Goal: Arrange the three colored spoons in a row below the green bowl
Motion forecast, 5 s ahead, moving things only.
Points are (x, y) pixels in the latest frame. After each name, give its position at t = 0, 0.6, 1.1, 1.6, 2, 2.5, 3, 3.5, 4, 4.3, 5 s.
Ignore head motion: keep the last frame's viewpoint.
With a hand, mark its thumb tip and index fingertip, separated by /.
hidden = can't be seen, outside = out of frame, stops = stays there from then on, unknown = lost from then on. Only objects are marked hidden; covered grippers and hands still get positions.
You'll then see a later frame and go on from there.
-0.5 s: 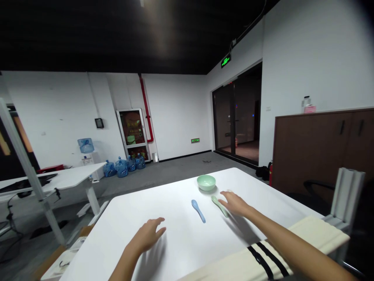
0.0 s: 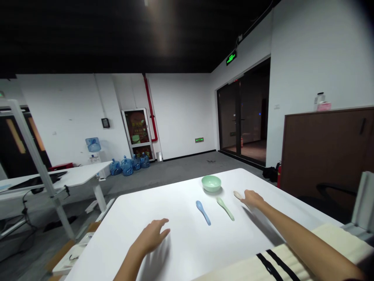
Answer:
beige spoon: (240, 197) (224, 182) (211, 185) (211, 187) (213, 187) (213, 187) (213, 187) (213, 187) (211, 185) (210, 187) (206, 190)
right hand: (242, 200)/(246, 200) (229, 187)/(231, 188) (212, 185)/(216, 184) (214, 185)/(217, 185) (221, 186)/(224, 182) (227, 204)/(229, 192) (227, 204)/(229, 193) (220, 189)/(223, 188) (213, 185)/(215, 183) (212, 186)/(213, 184) (212, 196)/(215, 201)

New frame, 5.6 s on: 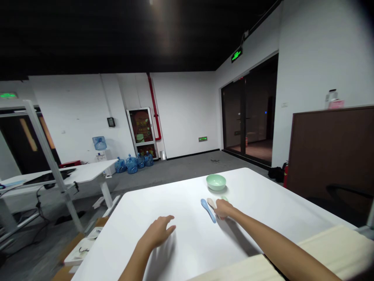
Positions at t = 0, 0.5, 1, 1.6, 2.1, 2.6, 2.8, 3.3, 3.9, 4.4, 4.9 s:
beige spoon: (213, 205) (210, 203) (214, 208) (214, 208) (214, 208) (214, 208) (214, 208) (214, 208) (214, 208) (214, 208) (215, 192)
blue spoon: (208, 210) (208, 210) (204, 203) (237, 194) (243, 198) hidden hidden hidden hidden (247, 202) (247, 202)
right hand: (217, 213)/(218, 215) (211, 206)/(214, 208) (209, 210)/(210, 208) (244, 200)/(244, 200) (252, 206)/(250, 204) (230, 190)/(233, 186) (225, 195)/(227, 184) unknown

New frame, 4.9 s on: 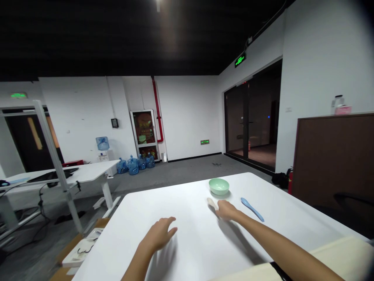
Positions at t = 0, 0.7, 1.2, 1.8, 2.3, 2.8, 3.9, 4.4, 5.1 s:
beige spoon: (219, 196) (218, 187) (220, 188) (223, 190) (223, 190) (223, 190) hidden (222, 185) (226, 208)

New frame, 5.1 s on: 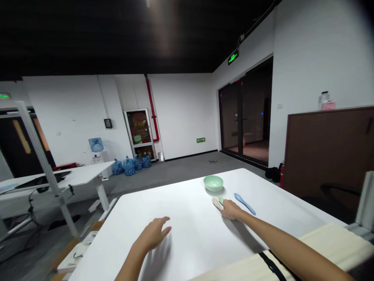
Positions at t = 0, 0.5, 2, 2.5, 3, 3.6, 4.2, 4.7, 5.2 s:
beige spoon: (218, 205) (218, 204) (221, 210) (221, 210) (221, 210) (221, 210) (219, 204) (213, 179) (213, 184)
green spoon: (221, 201) (221, 201) (202, 210) (205, 214) stops
right hand: (224, 213)/(225, 212) (223, 209)/(225, 208) (207, 218)/(207, 214) (208, 196)/(209, 188) (221, 202)/(223, 189) (223, 202)/(226, 204) (224, 210)/(226, 210) (218, 183)/(220, 183) (216, 186)/(219, 184)

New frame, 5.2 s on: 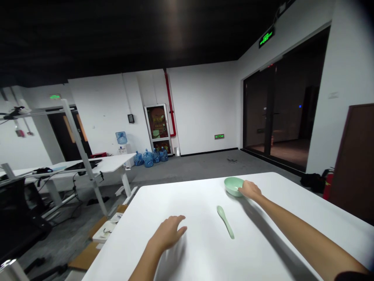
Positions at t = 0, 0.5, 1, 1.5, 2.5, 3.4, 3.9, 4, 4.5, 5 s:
beige spoon: (237, 188) (238, 189) (241, 191) (241, 191) hidden (282, 202) (288, 212) (289, 213) (290, 212) (301, 222)
blue spoon: (289, 222) (289, 222) (289, 222) (289, 222) (289, 222) (289, 222) (289, 222) (289, 222) (289, 222) (275, 213)
right hand: (239, 189)/(243, 188) (240, 186)/(244, 186) (245, 215)/(245, 199) (247, 211)/(247, 204) unknown

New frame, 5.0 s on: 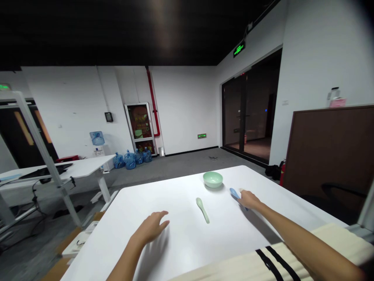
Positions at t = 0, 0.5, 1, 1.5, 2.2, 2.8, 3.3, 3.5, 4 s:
beige spoon: (241, 190) (241, 190) (241, 190) (241, 190) (245, 193) (248, 195) (235, 183) (222, 176) (210, 179)
blue spoon: (236, 195) (223, 201) (223, 202) (225, 205) stops
right hand: (240, 201)/(240, 197) (228, 207)/(230, 203) (225, 203)/(229, 202) (214, 201)/(215, 188) (222, 191)/(223, 187) (250, 202)/(253, 200) (238, 189)/(241, 190) (226, 181)/(229, 183) (213, 181)/(218, 180)

